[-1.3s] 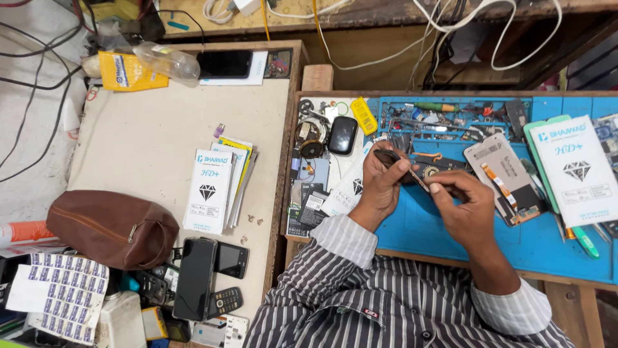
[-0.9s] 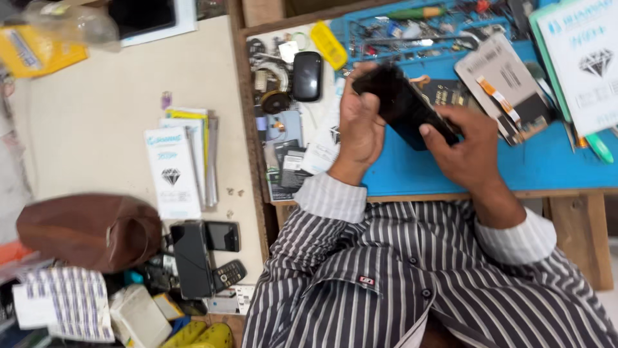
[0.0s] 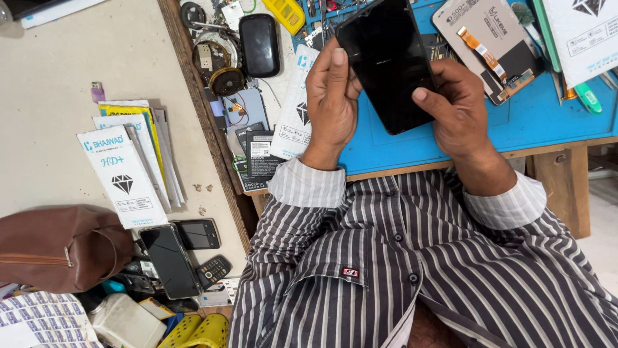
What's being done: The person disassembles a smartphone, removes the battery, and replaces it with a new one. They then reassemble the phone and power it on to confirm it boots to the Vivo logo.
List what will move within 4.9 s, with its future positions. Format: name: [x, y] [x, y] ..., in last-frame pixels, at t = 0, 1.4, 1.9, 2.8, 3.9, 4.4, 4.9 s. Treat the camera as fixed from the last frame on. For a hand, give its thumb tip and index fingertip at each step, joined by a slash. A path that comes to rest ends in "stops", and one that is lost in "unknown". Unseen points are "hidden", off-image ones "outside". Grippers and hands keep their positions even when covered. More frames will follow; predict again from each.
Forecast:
smartphone chassis with circuit board: [388, 66] [386, 86] [387, 86] [378, 79] [345, 72] [349, 67] [352, 75]
white phone battery with yellow edges: hidden [391, 111] [392, 111] [387, 100] [427, 114] [449, 115] [449, 115]
left hand: [342, 54]/[358, 29] [335, 85]/[407, 58] [337, 81]/[406, 53] [323, 74]/[394, 43] [285, 66]/[353, 24] [306, 79]/[358, 22] [317, 97]/[369, 25]
right hand: [415, 90]/[413, 76] [407, 72]/[416, 67] [412, 75]/[416, 69] [405, 99]/[422, 79] [420, 87]/[433, 76] [348, 83]/[353, 66] [350, 88]/[355, 79]

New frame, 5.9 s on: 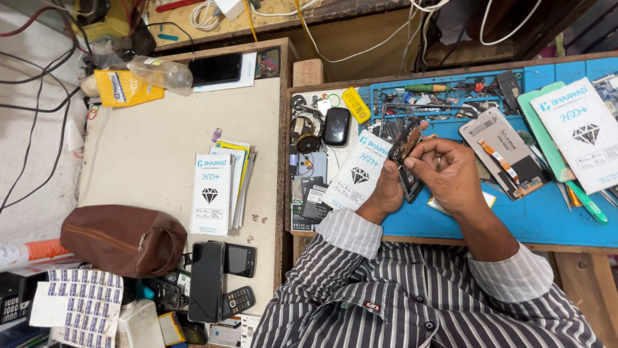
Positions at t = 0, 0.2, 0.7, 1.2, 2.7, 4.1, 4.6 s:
smartphone chassis with circuit board: [407, 157] [404, 154] [404, 147] [446, 149] [468, 145] stops
black display panel with silver back: hidden hidden hidden [359, 151] [458, 158] hidden hidden
white Bhajwad HD+ sleeve: [358, 172] [358, 172] [358, 172] [358, 172] [398, 179] [352, 171] [324, 204]
white Bhajwad HD+ sleeve: [582, 135] [582, 135] [582, 135] [582, 135] hidden [591, 168] [548, 166]
left hand: [383, 163]/[422, 128] [372, 150]/[410, 120] [364, 159]/[398, 124] [319, 152]/[358, 127] [411, 201]/[388, 152] [373, 173]/[355, 133] [410, 184]/[386, 145]
right hand: [409, 164]/[412, 159] [414, 175]/[421, 168] [407, 201]/[430, 152] [442, 189]/[473, 155] [488, 168]/[552, 159] [564, 191]/[612, 164] [544, 196]/[557, 186]

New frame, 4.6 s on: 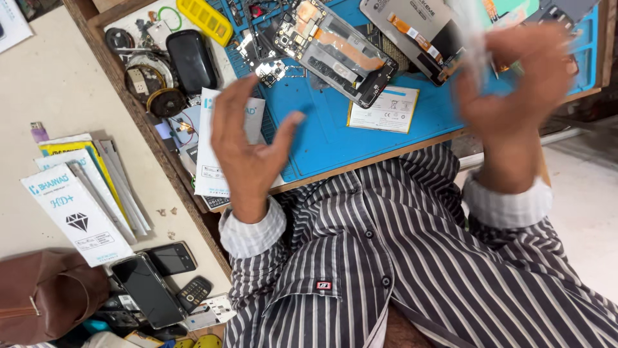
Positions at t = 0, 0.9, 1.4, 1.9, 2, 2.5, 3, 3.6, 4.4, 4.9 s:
smartphone chassis with circuit board: [336, 52] [336, 52] [337, 56] [319, 77] [303, 83] [271, 118] [270, 119] [275, 121] [269, 123] [272, 117]
black display panel with green backing: [507, 12] [489, 21] [486, 33] [448, 50] [434, 56] [335, 112] [330, 119] [334, 119] [270, 114] [262, 114]
white Bhajwad HD+ sleeve: [470, 39] [231, 118] [170, 143] stops
left hand: [306, 119]/[252, 75] [262, 124]/[209, 95] [327, 52]/[269, 11] [300, 79]/[264, 43] [284, 87]/[251, 55] [266, 104]/[240, 98] [255, 104]/[236, 92] [257, 106]/[229, 90] [262, 103]/[233, 92] [263, 98]/[233, 83]
right hand: [465, 72]/[481, 55] [476, 48]/[524, 4] [522, 11]/[516, 2] [498, 45]/[438, 20] [483, 61]/[427, 33] [372, 147]/[355, 108] [355, 154]/[346, 114] [366, 150]/[358, 100] [314, 146]/[304, 101] [308, 142]/[300, 100]

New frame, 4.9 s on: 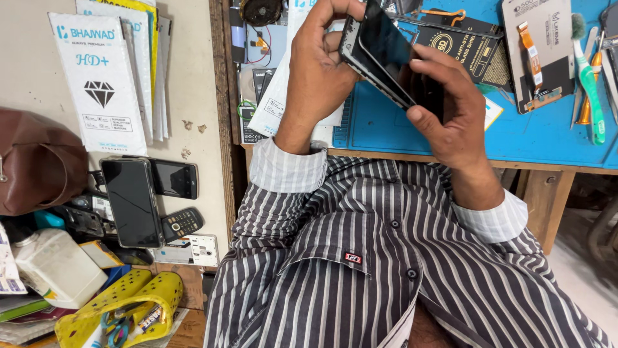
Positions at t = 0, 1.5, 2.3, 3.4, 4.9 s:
smartphone chassis with circuit board: [375, 72] [392, 82] [433, 48] [393, 60] [393, 56]
black display panel with green backing: [398, 58] [392, 78] [434, 46] hidden hidden
left hand: [375, 49]/[364, 16] [380, 52]/[365, 3] [394, 44]/[377, 18] [364, 110]/outside [377, 105]/[394, 4]
right hand: [410, 111]/[418, 66] [432, 96]/[444, 56] [457, 76]/[493, 32] [389, 97]/[413, 60] [390, 91]/[402, 66]

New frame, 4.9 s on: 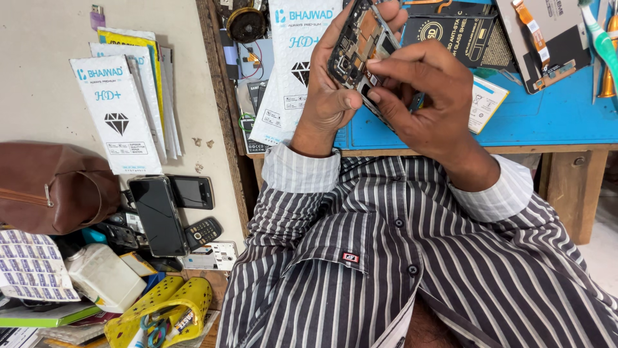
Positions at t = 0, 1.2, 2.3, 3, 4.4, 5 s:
left hand: [356, 106]/[365, 4] [356, 101]/[364, 3] [363, 102]/[365, 2] [364, 103]/[364, 3] [370, 107]/[367, 6] [373, 108]/[368, 12]

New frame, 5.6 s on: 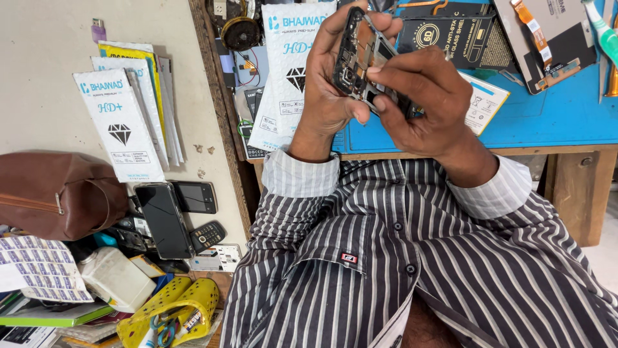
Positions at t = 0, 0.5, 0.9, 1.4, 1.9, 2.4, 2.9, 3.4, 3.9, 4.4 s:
left hand: [364, 120]/[360, 13] [366, 118]/[360, 14] [365, 116]/[361, 15] [365, 116]/[359, 14] [371, 116]/[362, 14] [376, 120]/[364, 14] [378, 119]/[363, 14] [373, 123]/[363, 15] [374, 120]/[363, 13] [377, 120]/[363, 15]
right hand: [370, 96]/[376, 72] [373, 91]/[373, 74] [372, 93]/[373, 73] [370, 94]/[378, 70] [371, 94]/[376, 75] [379, 91]/[378, 76] [367, 105]/[378, 76] [368, 108]/[381, 76] [370, 109]/[380, 78] [367, 104]/[376, 76]

